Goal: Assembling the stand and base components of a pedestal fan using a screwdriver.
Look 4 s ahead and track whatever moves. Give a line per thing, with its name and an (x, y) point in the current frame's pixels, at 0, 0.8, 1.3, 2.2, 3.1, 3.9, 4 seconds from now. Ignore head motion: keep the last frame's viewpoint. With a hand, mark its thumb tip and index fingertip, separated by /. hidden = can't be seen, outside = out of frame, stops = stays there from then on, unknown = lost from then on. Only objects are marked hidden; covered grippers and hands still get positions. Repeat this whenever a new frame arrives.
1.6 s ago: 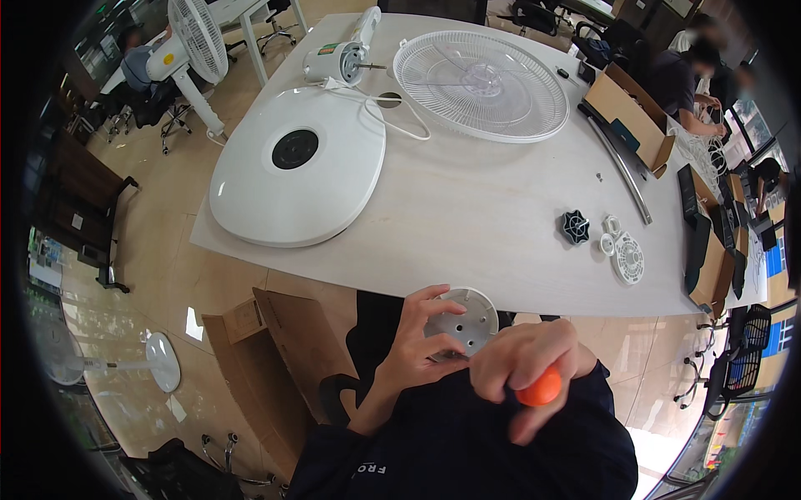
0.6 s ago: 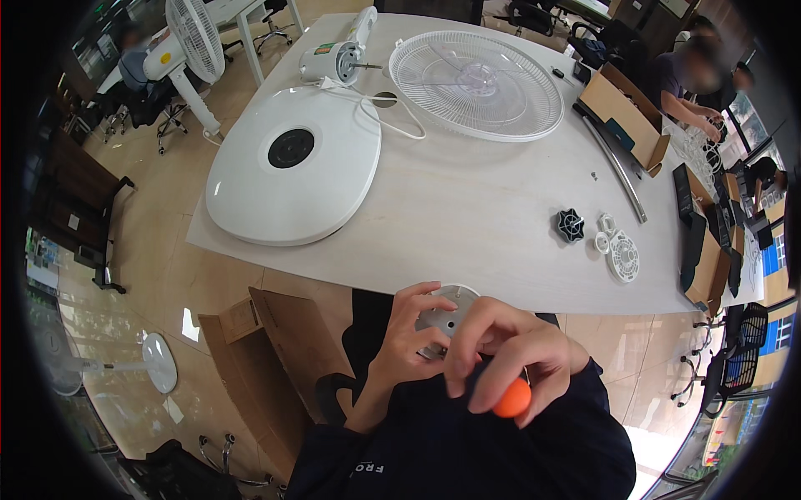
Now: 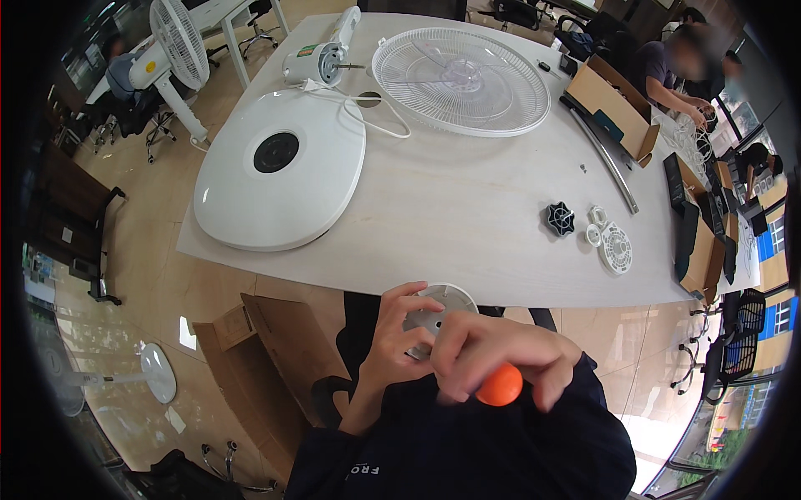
orange and blue screwdriver: (498, 384) (498, 387) (491, 409) (484, 419) (485, 429) (468, 416) (475, 417)
left hand: (451, 350)/(432, 345) (451, 349)/(437, 345) (452, 348)/(436, 344) (451, 347)/(435, 345) (454, 356)/(435, 348) (441, 350)/(432, 328) (441, 351)/(432, 329)
right hand: (519, 416)/(465, 410) (500, 438)/(475, 405) (512, 430)/(458, 414) (515, 441)/(465, 434) (504, 457)/(463, 442) (486, 452)/(452, 431) (495, 448)/(458, 430)

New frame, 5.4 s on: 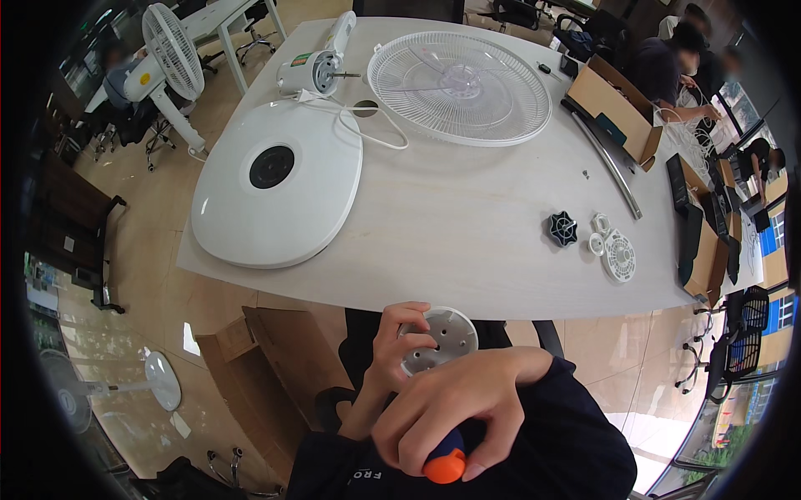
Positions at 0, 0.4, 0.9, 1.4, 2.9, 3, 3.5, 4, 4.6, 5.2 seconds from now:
orange and blue screwdriver: (444, 459) (442, 443) (448, 451) (447, 423) (640, 236) (634, 227) (635, 222) (639, 232) stops
white fan stand column: (438, 345) (431, 347) (430, 344) (436, 341) (406, 375) (418, 371) (449, 360) (452, 355) (405, 347) (504, 235)
dark star knob bolt: (562, 227) (562, 227) (562, 227) (562, 227) (562, 227) (562, 227) (562, 227) (562, 227) (529, 216) (625, 268)
left hand: (445, 365)/(431, 341) (439, 369)/(424, 347) (442, 360)/(419, 346) (440, 360)/(422, 344) (370, 367)/(381, 324) (375, 368)/(388, 326) (387, 370)/(405, 333) (378, 372)/(404, 339) (324, 354)/(347, 304) (379, 233)/(418, 219)
right hand: (463, 479)/(433, 470) (420, 461)/(418, 448) (406, 456)/(407, 439) (438, 458)/(414, 433) (634, 236)/(640, 223) (628, 228)/(633, 214) (632, 219)/(643, 206) (553, 247)/(566, 214) (524, 231)/(535, 199) (633, 292)/(621, 243)

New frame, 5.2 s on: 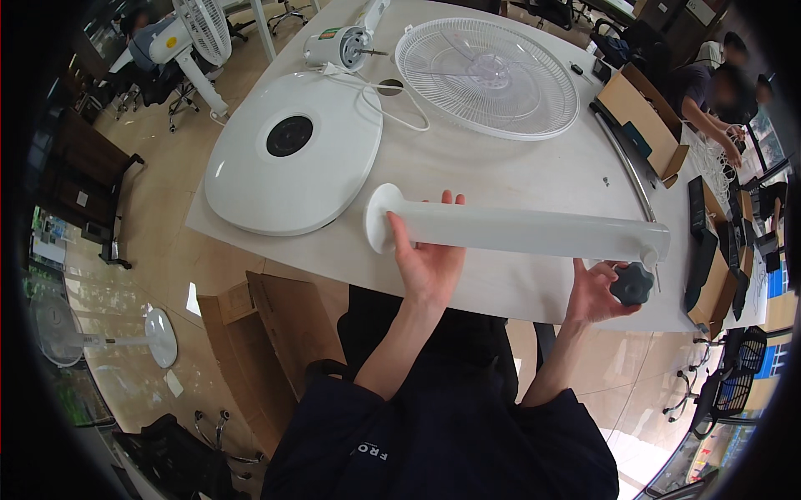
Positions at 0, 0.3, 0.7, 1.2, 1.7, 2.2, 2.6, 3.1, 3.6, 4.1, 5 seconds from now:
white fan stand column: (513, 230) (522, 196) (515, 187) (523, 168) stops
dark star knob bolt: (632, 284) (628, 234) (595, 186) (582, 188) (553, 190) (483, 229) (483, 216) (487, 186) (476, 212) (435, 235) (278, 109)
white rounded fan base: (293, 151) (293, 151) (293, 151) (293, 151) (293, 151) (293, 152) (291, 159) (294, 185) (294, 186) (283, 163) (281, 80)
left hand: (388, 212)/(429, 203) (416, 195)/(453, 180) (462, 181)/(478, 174) (484, 158)/(492, 162) (460, 260)/(451, 215) (369, 169)/(329, 115) (366, 182)/(329, 128) (369, 227)/(342, 166) (286, 264)/(303, 247) (270, 218)/(279, 204) (226, 80)/(218, 61)
right hand: (637, 309)/(632, 257) (641, 263)/(628, 213) (611, 199)/(596, 176) (596, 196)/(581, 178) (572, 194)/(548, 181) (486, 244)/(477, 212) (484, 221)/(477, 193) (495, 187)/(487, 169) (480, 227)/(476, 184) (436, 250)/(434, 212) (294, 91)/(284, 107)

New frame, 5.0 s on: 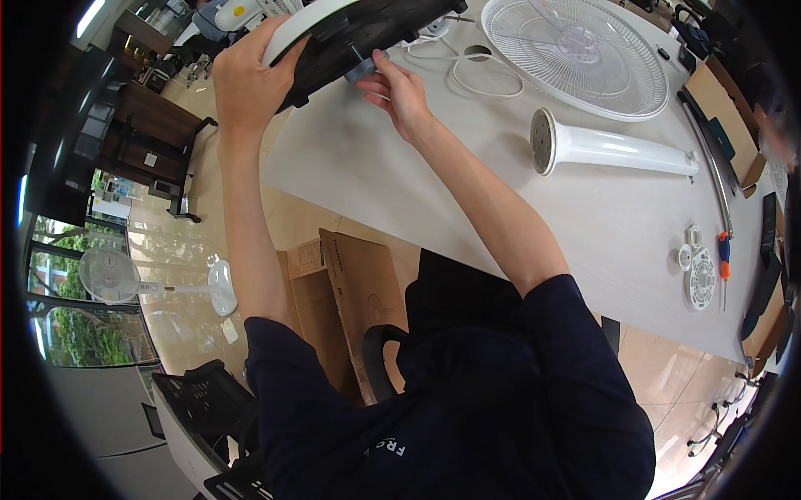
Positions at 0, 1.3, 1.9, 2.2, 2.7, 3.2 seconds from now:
dark star knob bolt: (360, 69) (382, 118) hidden hidden hidden hidden
white rounded fan base: (363, 37) (386, 140) (394, 139) (399, 141) (397, 153) (396, 156)
left hand: (302, 36)/(293, 17) (377, 222)/(390, 195) (389, 113)/(385, 103) (394, 112)/(391, 103) (395, 129)/(390, 115) (396, 132)/(391, 117)
right hand: (377, 50)/(366, 67) (427, 117)/(408, 114) (439, 123)/(420, 120) (458, 133)/(439, 128) (473, 175)/(472, 163) (460, 193)/(486, 176)

